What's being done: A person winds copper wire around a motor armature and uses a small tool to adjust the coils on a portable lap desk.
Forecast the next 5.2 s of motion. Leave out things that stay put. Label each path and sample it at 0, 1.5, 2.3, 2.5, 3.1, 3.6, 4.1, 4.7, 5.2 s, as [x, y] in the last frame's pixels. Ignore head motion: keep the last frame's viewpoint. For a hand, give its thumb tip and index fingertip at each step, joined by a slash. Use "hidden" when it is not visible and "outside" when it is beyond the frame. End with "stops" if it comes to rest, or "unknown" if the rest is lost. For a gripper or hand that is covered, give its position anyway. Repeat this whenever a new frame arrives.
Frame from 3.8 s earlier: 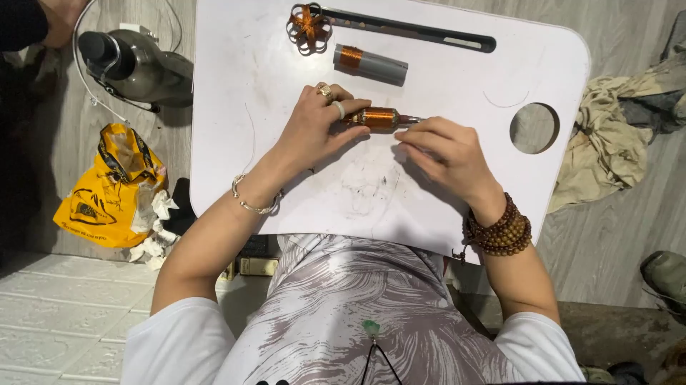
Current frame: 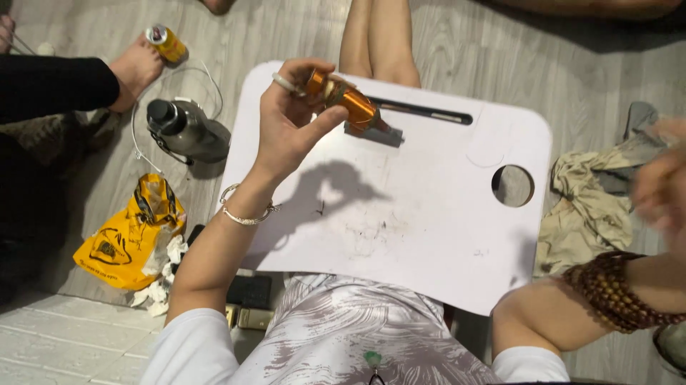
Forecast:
copper-wound motor armature: [343, 99] [392, 115] [417, 122] [425, 136] [409, 134] [415, 126] [417, 130] [422, 129] [427, 132]
thin copper wire strand: hidden [399, 263] [404, 263] [403, 264] [410, 255] [403, 242] [412, 230] [404, 216] [411, 214]
left hand: [351, 117]/[335, 70] [382, 126]/[396, 22] [395, 157]/[431, 51] [405, 167]/[443, 69] [406, 163]/[429, 76] [400, 155]/[432, 68] [412, 153]/[433, 74] [421, 154]/[431, 70] [425, 160]/[432, 87]
right hand: [662, 210]/[626, 154] [442, 157]/[431, 154] [502, 174]/[478, 166] [510, 169]/[485, 165] [462, 215]/[458, 206] [522, 130]/[513, 128] [428, 156]/[434, 151] [434, 145]/[444, 146] [444, 151]/[448, 156]

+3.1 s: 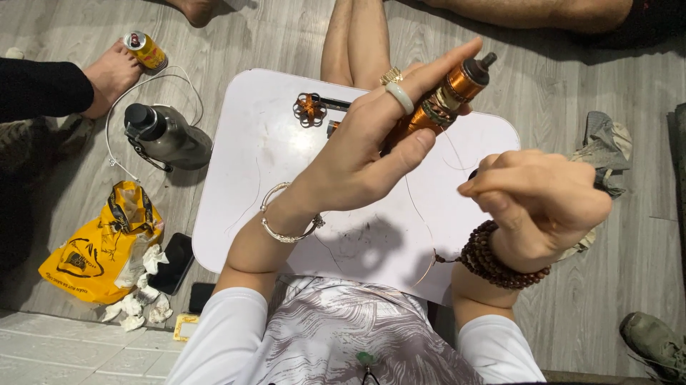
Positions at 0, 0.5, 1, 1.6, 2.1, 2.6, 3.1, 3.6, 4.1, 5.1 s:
copper-wound motor armature: [438, 108] [442, 103] [443, 108] [451, 104] [455, 107] [459, 111] [461, 114] [444, 129] [448, 135] [443, 132]
thin copper wire strand: [429, 233] [420, 222] [435, 204] [428, 189] [433, 189] [442, 203] [446, 241] [418, 230] stops
left hand: [430, 139]/[467, 47] [422, 133]/[467, 42] [433, 134]/[469, 48] [444, 133]/[470, 41] [447, 140]/[470, 57] [450, 144]/[471, 64] [447, 139]/[480, 68] [432, 158]/[481, 88] [431, 163]/[481, 87] [429, 159]/[478, 96]
right hand: [481, 195]/[477, 188] [543, 115]/[533, 113] [451, 136]/[459, 129] [458, 124]/[470, 123] [465, 133]/[471, 135] [463, 142]/[473, 138] [470, 141]/[481, 136] [450, 153]/[465, 153] stops

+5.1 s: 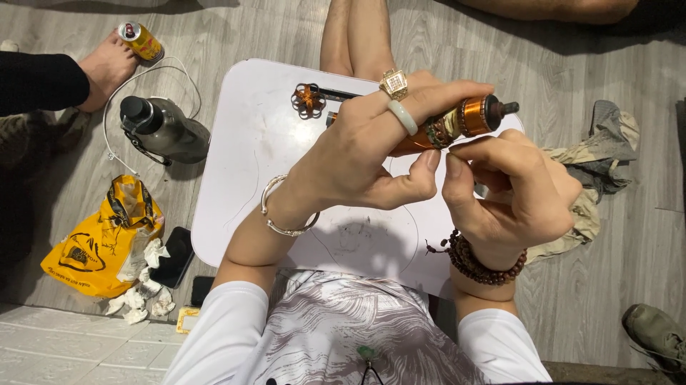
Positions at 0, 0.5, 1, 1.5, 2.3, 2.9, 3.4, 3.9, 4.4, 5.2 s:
copper-wound motor armature: [442, 127] [431, 125] [432, 125] [436, 129] [435, 121] [438, 112] [445, 106] [447, 107] [445, 102] [459, 118]
thin copper wire strand: [416, 233] [424, 227] [423, 231] [425, 232] [422, 234] [427, 231] [445, 221] [420, 257] [414, 246] [437, 208]
left hand: [427, 156]/[478, 90] [421, 150]/[472, 86] [428, 151]/[473, 89] [427, 155]/[474, 92] [425, 148]/[469, 85] [419, 139]/[474, 71] [425, 132]/[477, 57] [430, 132]/[477, 54] [428, 124]/[477, 51] [440, 134]/[489, 76]
right hand: [449, 149]/[465, 153] [441, 151]/[453, 151] [436, 156]/[448, 153] [445, 151]/[458, 152] [442, 151]/[456, 149] [444, 146]/[458, 144] [452, 134]/[462, 135] [453, 137]/[461, 141] [452, 134]/[459, 135] [471, 134]/[487, 126]

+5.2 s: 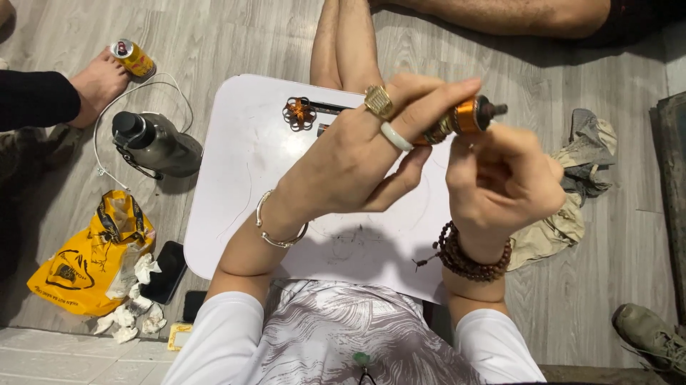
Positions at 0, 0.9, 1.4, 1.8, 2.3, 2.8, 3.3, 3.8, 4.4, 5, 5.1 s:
thin copper wire strand: [424, 212] [418, 224] [419, 228] [422, 230] [399, 263] [395, 262] [397, 271] [397, 272] [397, 266] [395, 264] [395, 259]
left hand: [424, 142]/[466, 86] [414, 156]/[461, 97] [416, 156]/[457, 93] [415, 158]/[458, 92] [415, 157]/[458, 87] [417, 146]/[451, 81] [419, 155]/[455, 86] [417, 158]/[457, 88] [422, 151]/[456, 86] [421, 148]/[458, 81] [414, 156]/[457, 86]
right hand: [453, 141]/[468, 133] [458, 153]/[471, 150] [443, 162]/[459, 150] [440, 160]/[452, 157] [438, 161]/[455, 164] [436, 151]/[449, 151] [438, 161]/[441, 169] [441, 164]/[443, 171] [456, 149]/[468, 139] [453, 156]/[463, 154] [452, 159]/[461, 158]

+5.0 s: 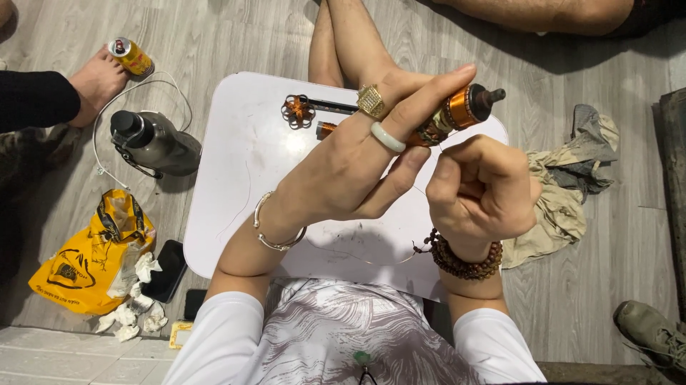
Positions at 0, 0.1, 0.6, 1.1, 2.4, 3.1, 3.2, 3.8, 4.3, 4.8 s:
copper-wound motor armature: [437, 124] [434, 128] [421, 134] [419, 140] [392, 76] [341, 33] [328, 24] [319, 13] [360, 39] [362, 48]
thin copper wire strand: [394, 263] [394, 259] [397, 267] [409, 252] [391, 141] [371, 106] [373, 97] [377, 76] [409, 83] [411, 87]
left hand: [420, 146]/[457, 77] [413, 155]/[457, 83] [409, 164]/[449, 92] [406, 168]/[441, 107] [384, 102]/[405, 0] [331, 55]/outside [321, 50]/outside [317, 32]/outside [349, 54]/outside [350, 59]/outside
right hand: [454, 154]/[463, 152] [452, 157]/[461, 156] [438, 163]/[449, 162] [427, 170]/[438, 172] [397, 154]/[410, 121] [390, 116]/[385, 115] [397, 98]/[392, 94] [428, 87]/[427, 85] [453, 73]/[455, 76] [453, 79]/[454, 80]

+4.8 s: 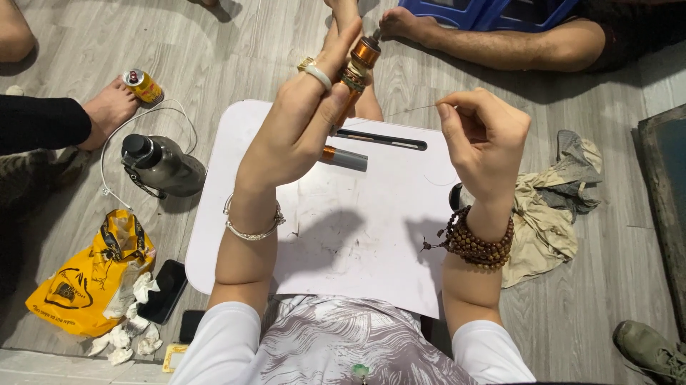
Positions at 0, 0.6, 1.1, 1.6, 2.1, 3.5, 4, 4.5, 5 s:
copper-wound motor armature: [355, 79] [356, 82] [371, 115] [371, 118] [370, 118] [380, 133] [380, 145] [389, 148] [379, 153]
thin copper wire strand: [401, 112] [405, 112] [417, 114] [413, 117] [413, 117] [440, 106] [453, 101] [469, 99] [460, 104]
left hand: [345, 88]/[354, 25] [343, 93]/[359, 30] [360, 115]/[391, 82] [361, 120]/[392, 91] [360, 121]/[392, 91] [381, 148]/[407, 122] [375, 124]/[414, 114] [388, 143]/[420, 129] [384, 175]/[416, 136]
right hand: [438, 104]/[438, 105] [440, 106]/[443, 105] [441, 101]/[446, 102] [441, 102]/[445, 103] [440, 104]/[443, 104] [459, 89]/[464, 92] [485, 72]/[485, 76] [516, 60]/[512, 67] [516, 60]/[513, 62]

